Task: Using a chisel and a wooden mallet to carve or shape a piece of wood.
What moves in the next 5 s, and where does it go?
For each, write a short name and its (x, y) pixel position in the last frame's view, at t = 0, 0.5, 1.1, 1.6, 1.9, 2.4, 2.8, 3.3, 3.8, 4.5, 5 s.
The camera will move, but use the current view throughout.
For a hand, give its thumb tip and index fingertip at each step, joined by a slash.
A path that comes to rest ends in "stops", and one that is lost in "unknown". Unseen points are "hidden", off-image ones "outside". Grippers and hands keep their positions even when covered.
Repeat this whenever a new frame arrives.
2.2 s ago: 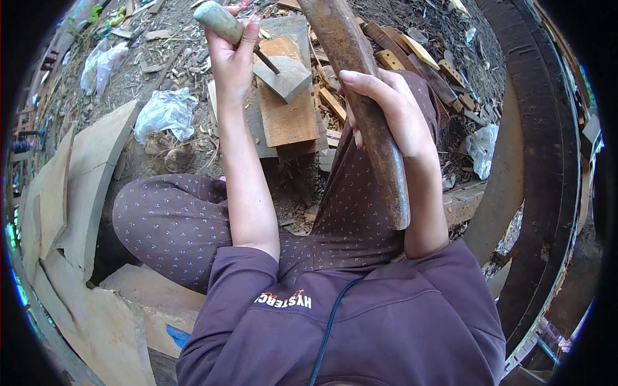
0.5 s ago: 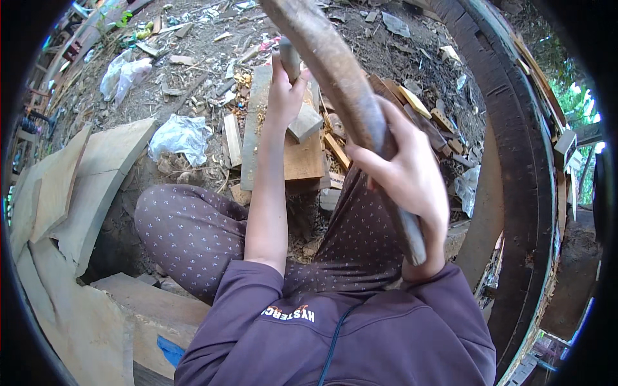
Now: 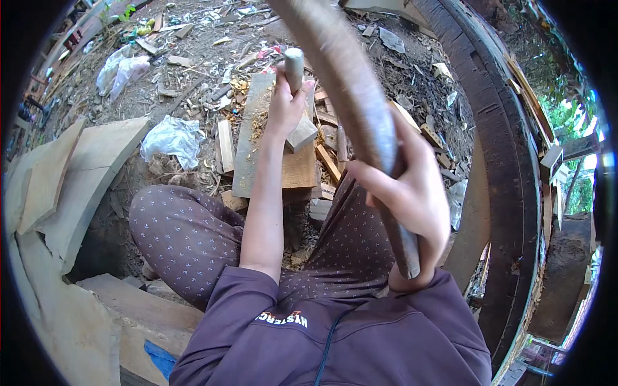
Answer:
narrow chisel with pale wooden handle: (295, 79) (303, 80) (305, 79) (307, 76) (308, 76) (310, 77) (309, 76) (309, 77) (294, 80) (306, 81) (316, 84)
long wooden club mallet: (372, 121) (401, 108) (358, 98) (342, 111) (399, 63) (405, 70) (414, 70) (365, 113) (358, 121) (402, 112) (378, 113)
left hand: (314, 80)/(297, 64) (317, 80)/(299, 66) (316, 80)/(302, 68) (319, 80)/(303, 64) (320, 81)/(305, 68) (321, 80)/(309, 71) (320, 80)/(309, 70) (319, 80)/(306, 67) (312, 81)/(298, 66) (321, 87)/(304, 67) (325, 90)/(313, 71)
right hand: (364, 168)/(377, 112) (376, 157)/(397, 108) (339, 146)/(352, 123) (347, 155)/(360, 138) (360, 137)/(378, 116) (365, 142)/(380, 136) (374, 145)/(389, 135) (351, 152)/(368, 146) (353, 158)/(365, 151) (371, 155)/(378, 144) (377, 162)/(383, 153)

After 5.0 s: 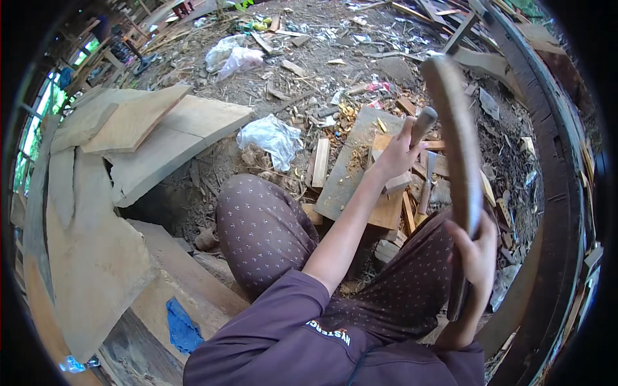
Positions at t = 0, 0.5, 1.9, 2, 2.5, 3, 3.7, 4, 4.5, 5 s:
narrow chisel with pale wooden handle: (417, 135) (395, 123) (407, 129) (408, 131) (415, 147) (418, 141) (384, 134) (377, 134) (374, 143) (378, 136)
long wooden club mallet: (465, 179) (466, 172) (450, 171) (448, 171) (448, 170) (453, 175) (458, 182) (451, 180) (450, 185) (450, 187)
left hand: (424, 143)/(418, 122) (407, 128)/(392, 108) (416, 135)/(396, 113) (416, 135)/(402, 119) (425, 146)/(418, 134) (428, 141)/(424, 127) (398, 130)/(394, 129) (393, 130)/(389, 129) (389, 132)/(391, 129) (392, 124)/(394, 120)
right hand: (453, 222)/(459, 215) (460, 192)/(458, 189) (447, 187)/(447, 185) (445, 188)/(446, 188) (445, 190)/(445, 187) (447, 194)/(447, 196) (449, 200)/(449, 205) (443, 201)/(445, 203) (441, 200)/(441, 199) (439, 200)/(439, 197)

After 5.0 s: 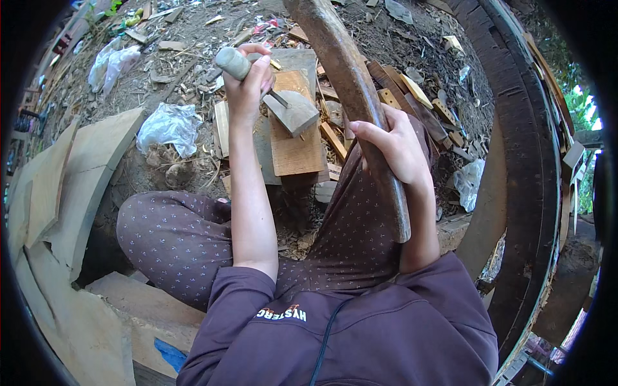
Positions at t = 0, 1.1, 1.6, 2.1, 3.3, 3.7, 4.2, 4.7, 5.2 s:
narrow chisel with pale wooden handle: (253, 79) (283, 64) (284, 62) (281, 59) (273, 63) (287, 63) (289, 61) (285, 60) (281, 61)
long wooden club mallet: (365, 106) (386, 104) (384, 101) (414, 98) (373, 101) (368, 100) (382, 100) (426, 98) (422, 94)
left hand: (265, 58)/(267, 53) (302, 56)/(303, 50) (302, 56)/(302, 53) (302, 57)/(300, 54) (296, 59)/(293, 57) (305, 59)/(303, 56) (308, 57)/(305, 54) (303, 57)/(301, 55) (300, 58)/(299, 56)
right hand: (354, 127)/(355, 122) (373, 124)/(373, 111) (365, 130)/(370, 96) (379, 122)/(385, 88) (365, 137)/(374, 123) (354, 135)/(367, 123) (360, 139)/(375, 121) (386, 125)/(398, 113) (370, 120)/(384, 96)

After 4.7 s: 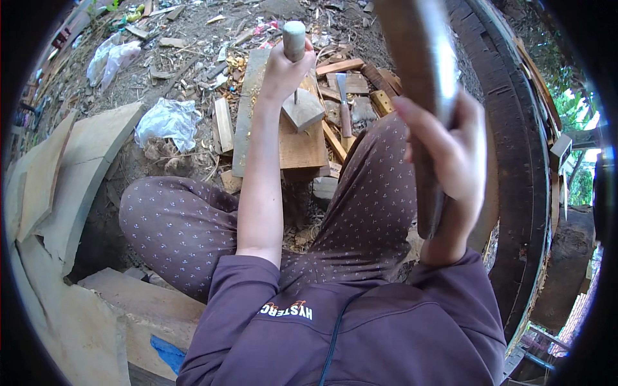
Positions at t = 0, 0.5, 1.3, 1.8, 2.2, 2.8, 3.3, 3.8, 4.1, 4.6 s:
narrow chisel with pale wooden handle: (295, 56) (292, 56) (297, 56) (292, 57) (298, 56) (300, 58) (287, 59) (292, 58) (281, 62) (269, 68)
long wooden club mallet: (430, 87) (425, 85) (438, 101) (435, 94) (451, 81) (392, 92) (341, 148) (332, 172) (331, 168) (320, 170)
left hand: (312, 54)/(310, 52) (309, 54)/(308, 52) (314, 56)/(309, 53) (315, 54)/(306, 47) (315, 54)/(308, 48) (319, 56)/(313, 49) (309, 50)/(304, 47) (316, 45)/(312, 53) (297, 44)/(294, 52) (281, 44)/(278, 53)
right hand: (398, 106)/(405, 101) (384, 102)/(392, 86) (405, 115)/(410, 105) (396, 100)/(402, 101) (406, 91)/(411, 97) (370, 116)/(380, 119) (326, 167)/(333, 163) (319, 178)/(335, 176) (319, 177)/(337, 169) (311, 183)/(333, 178)

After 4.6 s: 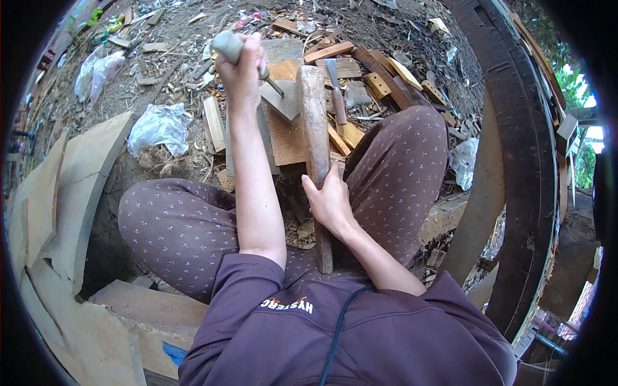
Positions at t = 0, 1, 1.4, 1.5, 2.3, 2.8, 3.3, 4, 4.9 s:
narrow chisel with pale wooden handle: (249, 63) (256, 50) (269, 54) (265, 55) (226, 60) (226, 64) (221, 66) (210, 65) (258, 55)
long wooden club mallet: (317, 162) (314, 161) (314, 161) (314, 162) (313, 163) (314, 162) (314, 163) (318, 165) (349, 163)
left hand: (259, 36)/(258, 46) (257, 28)/(249, 19) (276, 34)/(261, 21) (271, 33)/(256, 25) (151, 51)/(168, 56) (150, 47)/(157, 53) (139, 61)/(151, 65) (145, 56)/(145, 48) (273, 35)/(270, 45)
right hand: (307, 178)/(331, 169) (306, 181)/(333, 164) (304, 183)/(332, 166) (305, 183)/(332, 164) (304, 186)/(331, 164) (304, 187)/(331, 161) (304, 187)/(331, 161) (308, 177)/(319, 161) (342, 162)/(340, 156)

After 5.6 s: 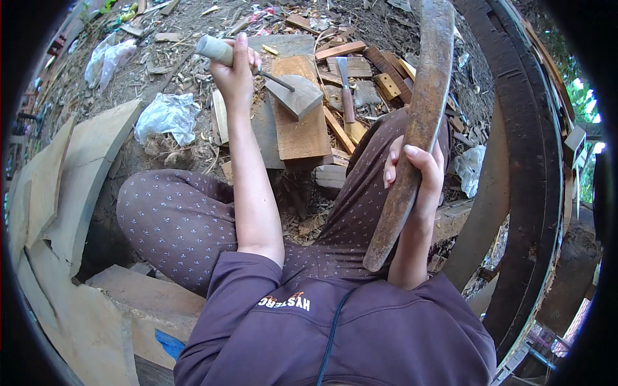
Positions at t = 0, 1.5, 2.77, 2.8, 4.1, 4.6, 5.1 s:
narrow chisel with pale wooden handle: (241, 61) (297, 33) (291, 42) (290, 38) (294, 39) stops
long wooden club mallet: (422, 133) (400, 63) (422, 76) (427, 68) (444, 93) (462, 92) (438, 79)
left hand: (242, 37)/(245, 48) (312, 29)/(299, 22) (313, 34)/(301, 25) (314, 34)/(301, 25) (311, 31)/(301, 33) (317, 32)/(305, 32) (316, 35)/(303, 31)
right hand: (412, 147)/(406, 132) (408, 147)/(421, 76) (405, 92)/(408, 55) (413, 88)/(417, 50) (412, 92)/(420, 77) (422, 87)/(428, 83) (392, 101)/(404, 91)

